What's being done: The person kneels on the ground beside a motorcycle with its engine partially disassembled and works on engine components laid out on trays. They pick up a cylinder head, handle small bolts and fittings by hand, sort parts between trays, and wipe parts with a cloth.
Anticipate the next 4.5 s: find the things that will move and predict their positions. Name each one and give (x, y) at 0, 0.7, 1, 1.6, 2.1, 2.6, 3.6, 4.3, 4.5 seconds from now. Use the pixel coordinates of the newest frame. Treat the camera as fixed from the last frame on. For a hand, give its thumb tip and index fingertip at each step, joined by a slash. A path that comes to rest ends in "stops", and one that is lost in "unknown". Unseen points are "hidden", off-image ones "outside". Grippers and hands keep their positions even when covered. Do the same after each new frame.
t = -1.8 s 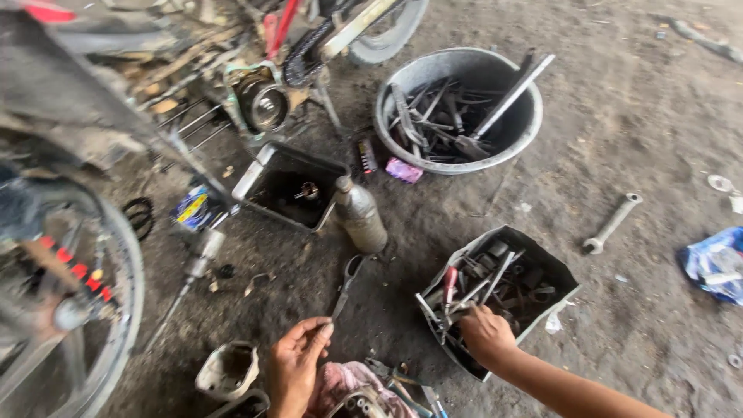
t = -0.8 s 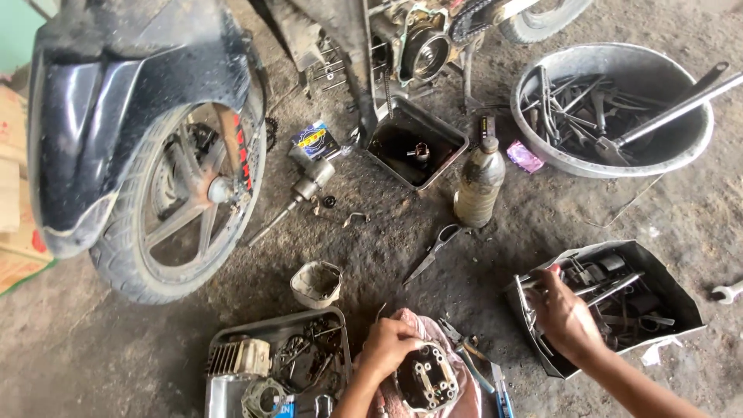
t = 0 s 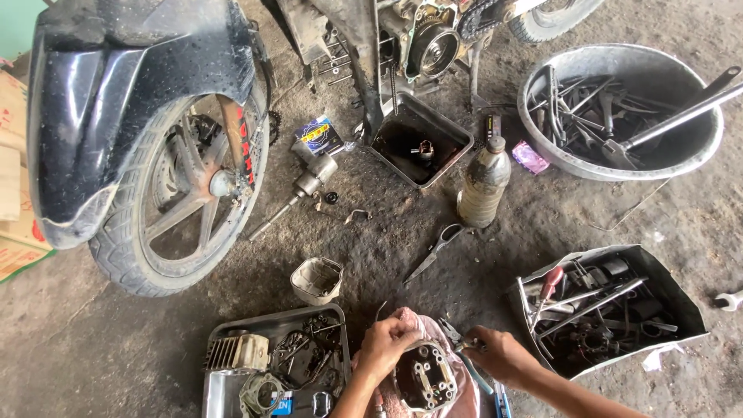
metal cylinder head: (424, 376) (426, 371) (425, 378) (427, 376) (427, 376) (333, 347) (322, 345) (320, 359) (320, 359)
pink cloth rag: (416, 352) (416, 352) (416, 352) (416, 352) (416, 352) (416, 352) (416, 352) (449, 332) (471, 355)
small metal socket tool: (471, 343) (473, 331) (482, 333) (487, 337) (478, 338) (473, 340) hidden hidden hidden
left hand: (424, 344)/(412, 337) (440, 406)/(414, 330) (441, 413)/(414, 343) (444, 410)/(420, 349) (445, 408)/(422, 349) (356, 365)/(322, 331) (327, 349)/(294, 317) (436, 350)/(441, 347) (437, 322)/(436, 345)
right hand: (466, 347)/(469, 344) (462, 336)/(468, 329) (471, 335)/(476, 330) (478, 340)/(482, 339) (472, 343)/(476, 339) (464, 344)/(471, 340) (471, 408)/(480, 401) (469, 305)/(463, 313) (468, 317)/(473, 293)

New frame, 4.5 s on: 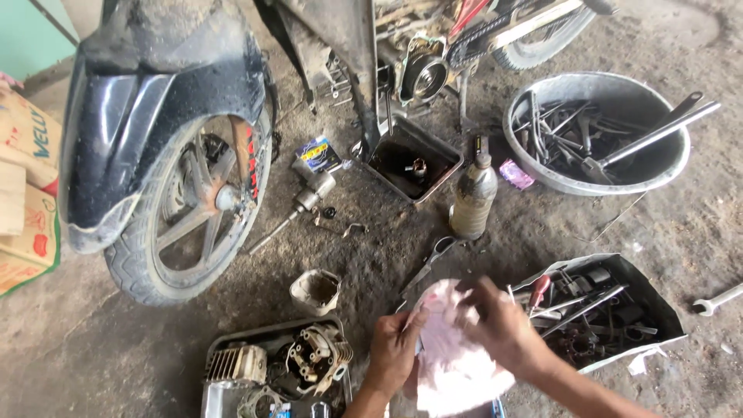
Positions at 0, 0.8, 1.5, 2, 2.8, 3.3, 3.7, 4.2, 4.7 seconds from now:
pink cloth rag: (457, 352) (467, 353) (435, 343) (440, 339) (432, 330) (447, 364) (445, 359) (459, 363) (458, 357)
small metal socket tool: hidden hidden (489, 322) (451, 323) hidden hidden hidden hidden hidden
left hand: (424, 319)/(424, 343) (417, 307)/(424, 319) (410, 302)/(414, 316) (423, 315)/(426, 305) (420, 336)/(413, 323) (425, 324)/(423, 318) (423, 327)/(413, 336) (443, 366)/(440, 333) (459, 355)/(448, 331)
right hand: (453, 313)/(458, 292) (478, 314)/(467, 309) (476, 305)/(468, 288) (454, 321)/(454, 314) (468, 320)/(455, 305) (466, 300)/(461, 298) (456, 319)/(439, 324) (464, 326)/(438, 334) (468, 333)/(454, 330)

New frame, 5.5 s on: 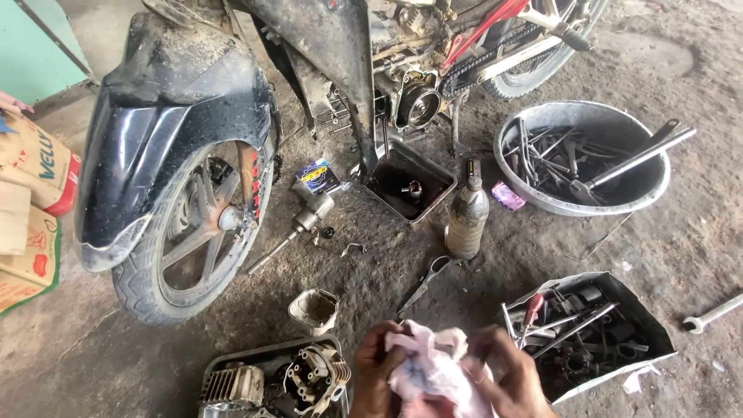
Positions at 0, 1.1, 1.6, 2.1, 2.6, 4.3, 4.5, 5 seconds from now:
pink cloth rag: (432, 372) (443, 361) (452, 373) (449, 371) (443, 379) (474, 365) (476, 374) (456, 383)
left hand: (410, 353)/(404, 334) (430, 376)/(401, 322) (452, 400)/(422, 322) (434, 372)/(417, 313) (446, 394)/(442, 346) unknown
right hand: (467, 362)/(468, 339) (445, 385)/(449, 365) (445, 379)/(433, 359) (455, 364)/(445, 315) (446, 394)/(435, 340) (473, 322)/(469, 315) (473, 330)/(468, 325) (451, 344)/(452, 342)

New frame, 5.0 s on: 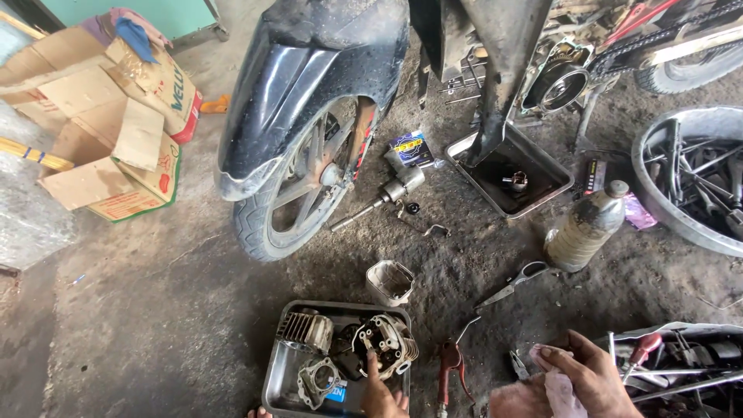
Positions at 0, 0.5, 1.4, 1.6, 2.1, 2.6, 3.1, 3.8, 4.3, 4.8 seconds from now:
metal cylinder head: (384, 346) (384, 343) (404, 346) (437, 350) (487, 364) (501, 353) (501, 351) (417, 337) (422, 339) (423, 341)
pink cloth rag: (543, 392) (535, 397) (546, 408) (525, 406) outside (547, 414) outside outside outside (612, 415)
left hand: (369, 356)/(379, 377) (368, 346)/(382, 354) (394, 364)/(373, 351) (417, 364)/(401, 340) (459, 379)/(445, 335) unknown
right hand: (546, 351)/(546, 349) (527, 359)/(528, 357) (498, 364)/(495, 353) (497, 352)/(496, 342) (524, 380)/(521, 363) (546, 376)/(539, 360) (560, 372)/(541, 362) (581, 412)/(579, 400) (516, 375)/(516, 368) (509, 366)/(498, 361)

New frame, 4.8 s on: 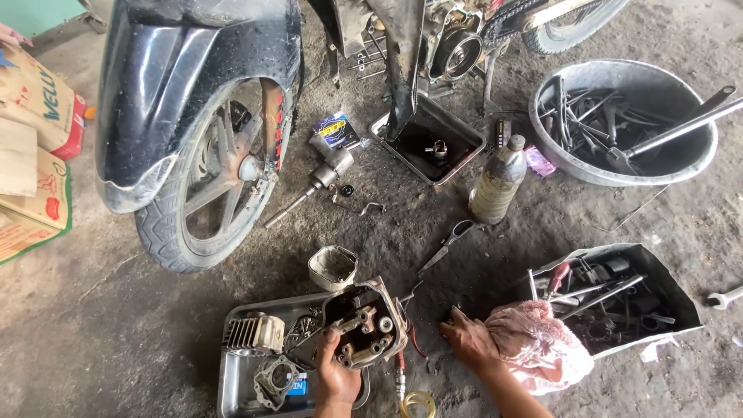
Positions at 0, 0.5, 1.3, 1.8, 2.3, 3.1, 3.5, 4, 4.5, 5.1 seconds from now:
metal cylinder head: (365, 324) (375, 332) (353, 327) (347, 334) (341, 333) (356, 339) (357, 343) (362, 330) (365, 326) (374, 342)
pink cloth rag: (539, 346) (542, 347) (421, 340) (443, 347) (439, 346) (420, 369) (417, 374) (434, 365) outside outside
left hand: (333, 334)/(343, 322) (344, 343)/(346, 318) (353, 346)/(340, 337) (342, 350)/(326, 314) (343, 351)/(321, 331) (357, 355)/(343, 356) (353, 362)/(341, 360) (339, 345)/(337, 317) (348, 352)/(343, 315) (358, 363)/(349, 330)
right hand: (452, 326)/(442, 324) (451, 332)/(444, 325) (379, 330)/(381, 320) (385, 328)/(383, 312) (378, 345)/(371, 331) (378, 346)/(387, 324) (382, 355)/(393, 334) (444, 308)/(440, 306) (424, 393)/(436, 368) outside/(419, 402)

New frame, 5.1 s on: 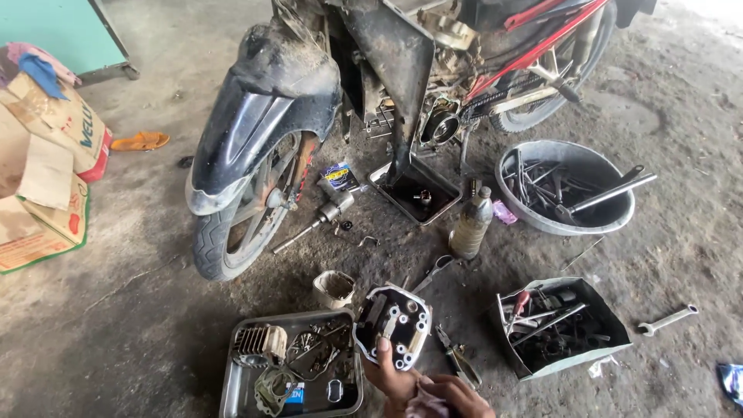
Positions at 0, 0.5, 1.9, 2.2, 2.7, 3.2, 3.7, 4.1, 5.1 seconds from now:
metal cylinder head: (392, 326) (397, 331) (413, 349) (427, 347) (437, 343) (439, 343) (439, 344) (431, 344) (422, 349)
pink cloth rag: (427, 403) (453, 411) (479, 388) (540, 350) (541, 350) (545, 344) (541, 348) (529, 376) (489, 384)
left hand: (383, 338)/(369, 321) (375, 351)/(375, 321) (387, 367)/(388, 343) (428, 373)/(411, 362) (429, 354)/(417, 311) (434, 357)/(417, 310) (437, 359)/(420, 308) (426, 362)/(409, 315) (415, 372)/(409, 359)
right hand: (429, 397)/(426, 382) (449, 399)/(451, 401) (479, 368)/(481, 355) (478, 366)/(486, 346) (483, 377)/(490, 364) (484, 380)/(492, 370) (482, 382)/(490, 376) (472, 365)/(479, 354) (466, 366)/(479, 357)

